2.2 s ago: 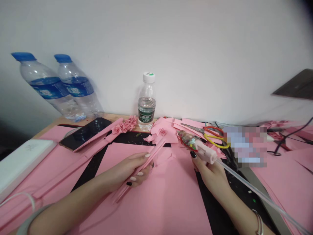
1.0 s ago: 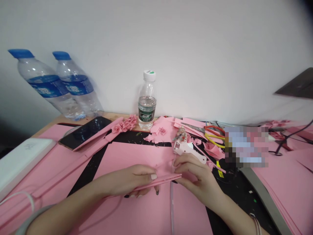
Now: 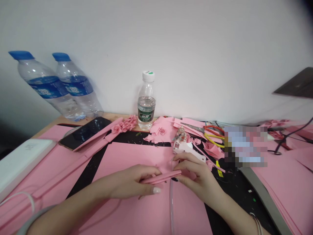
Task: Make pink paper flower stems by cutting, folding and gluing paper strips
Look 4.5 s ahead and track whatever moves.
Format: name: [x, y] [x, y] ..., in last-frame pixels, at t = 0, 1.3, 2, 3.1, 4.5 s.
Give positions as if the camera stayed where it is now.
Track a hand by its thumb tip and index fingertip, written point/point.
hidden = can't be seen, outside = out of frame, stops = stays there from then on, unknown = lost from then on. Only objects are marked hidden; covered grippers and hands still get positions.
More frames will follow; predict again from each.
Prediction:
folded pink paper strip: [146, 182] [141, 177] [146, 183] [143, 185] [142, 176]
left hand: [163, 187]/[152, 189] [155, 167]/[153, 172] [162, 184]/[152, 184] [164, 185]/[152, 186] [158, 177]/[165, 182]
right hand: [174, 173]/[173, 173] [203, 147]/[202, 157] [175, 171]/[179, 176] [171, 173]/[178, 181] [173, 175]/[168, 178]

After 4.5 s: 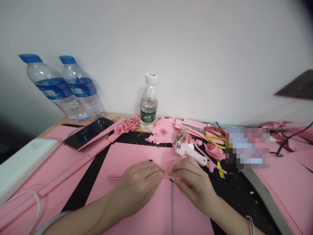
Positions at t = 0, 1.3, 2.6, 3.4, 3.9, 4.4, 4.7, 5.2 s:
folded pink paper strip: [144, 176] [136, 162] [137, 165] [138, 167] [136, 175] [135, 175] [135, 175] [138, 167]
scissors with red and yellow handles: [207, 133] [207, 132] [197, 166] [189, 177] [189, 179] [189, 179] [191, 177] [194, 175]
left hand: [159, 177]/[167, 182] [155, 161]/[152, 170] [154, 154]/[152, 162] [157, 163]/[153, 173] [159, 162]/[154, 172] [160, 162]/[154, 172] [158, 162]/[155, 171] [158, 160]/[153, 170]
right hand: [175, 175]/[170, 179] [224, 136]/[218, 131] [194, 167]/[197, 165] [183, 183]/[198, 183] [181, 184]/[196, 188] [180, 184]/[197, 188] [180, 180]/[197, 186] [181, 181]/[194, 177]

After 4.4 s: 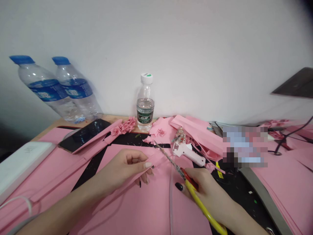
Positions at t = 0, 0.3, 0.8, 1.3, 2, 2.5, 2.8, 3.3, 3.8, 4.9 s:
folded pink paper strip: [131, 178] [131, 178] [134, 169] [133, 167] [131, 170] [136, 177] [137, 178] [138, 176] [136, 179] [135, 180]
scissors with red and yellow handles: [186, 181] [188, 178] [191, 177] [203, 160] [196, 132] stops
left hand: [156, 164]/[151, 174] [155, 163]/[151, 173] [154, 161]/[150, 172] [152, 159]/[149, 169] [144, 167]/[153, 169] [153, 175]/[159, 180] [154, 175]/[158, 181] [156, 176]/[159, 178] [154, 177]/[157, 182] [155, 177]/[157, 183]
right hand: [177, 185]/[194, 190] [177, 182]/[195, 187] [178, 182]/[191, 178] [201, 158]/[211, 165] [198, 131]/[198, 129] [171, 175]/[165, 176] [173, 175]/[167, 177] [172, 174]/[167, 177] [169, 175]/[164, 178] [167, 176]/[163, 180]

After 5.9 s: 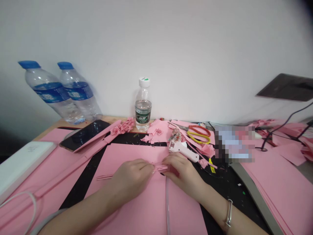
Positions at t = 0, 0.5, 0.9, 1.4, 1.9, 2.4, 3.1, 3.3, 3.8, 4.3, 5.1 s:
folded pink paper strip: [133, 172] [132, 167] [132, 167] [133, 167] [133, 167] [132, 168] [136, 177] [136, 178] [136, 174] [134, 175] [133, 183]
left hand: [152, 169]/[155, 174] [147, 163]/[151, 164] [147, 163]/[151, 165] [146, 162]/[152, 164] [147, 164]/[151, 165] [147, 164]/[152, 166] [154, 175]/[159, 179] [154, 175]/[159, 179] [154, 173]/[159, 173] [153, 171]/[157, 174] [151, 156]/[150, 165]
right hand: [163, 170]/[162, 168] [179, 157]/[182, 165] [181, 156]/[188, 168] [180, 154]/[177, 160] [177, 155]/[185, 167] [180, 154]/[183, 168] [169, 174]/[165, 179] [167, 173]/[164, 179] [169, 170]/[165, 176] [166, 172]/[164, 168] [175, 165]/[169, 150]

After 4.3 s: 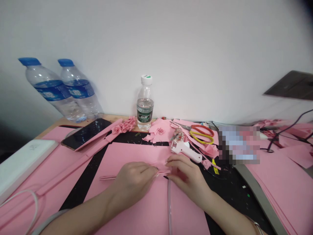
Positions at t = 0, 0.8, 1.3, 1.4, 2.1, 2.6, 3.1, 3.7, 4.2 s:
folded pink paper strip: [135, 175] [135, 184] [139, 187] [139, 188] [135, 190] [135, 196] [143, 190] [143, 186] [142, 186]
left hand: [155, 172]/[159, 175] [153, 156]/[152, 165] [159, 162]/[155, 171] [160, 163]/[153, 172] [158, 174]/[146, 180] [161, 182]/[153, 189] [161, 170]/[156, 188] [159, 163]/[151, 181] [161, 161]/[152, 180]
right hand: [168, 172]/[166, 168] [178, 165]/[171, 150] [173, 174]/[165, 152] [172, 174]/[165, 152] [175, 172]/[169, 151] [177, 174]/[167, 169] [180, 167]/[174, 165] [174, 169]/[168, 149] [171, 170]/[164, 151]

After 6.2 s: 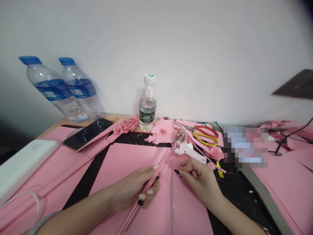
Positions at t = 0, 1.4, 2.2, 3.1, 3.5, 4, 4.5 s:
folded pink paper strip: [146, 190] [145, 190] [145, 190] [145, 189] [144, 189] [141, 186] [146, 194]
left hand: [164, 168]/[155, 184] [161, 165]/[152, 188] [163, 166]/[153, 186] [164, 166]/[152, 184] [162, 167]/[151, 185] [161, 165]/[151, 186] [167, 182]/[165, 199]
right hand: [178, 168]/[183, 177] [171, 176]/[162, 159] [175, 171]/[166, 156] [173, 174]/[189, 186] [179, 170]/[182, 179] [184, 165]/[188, 178] [178, 164]/[186, 183]

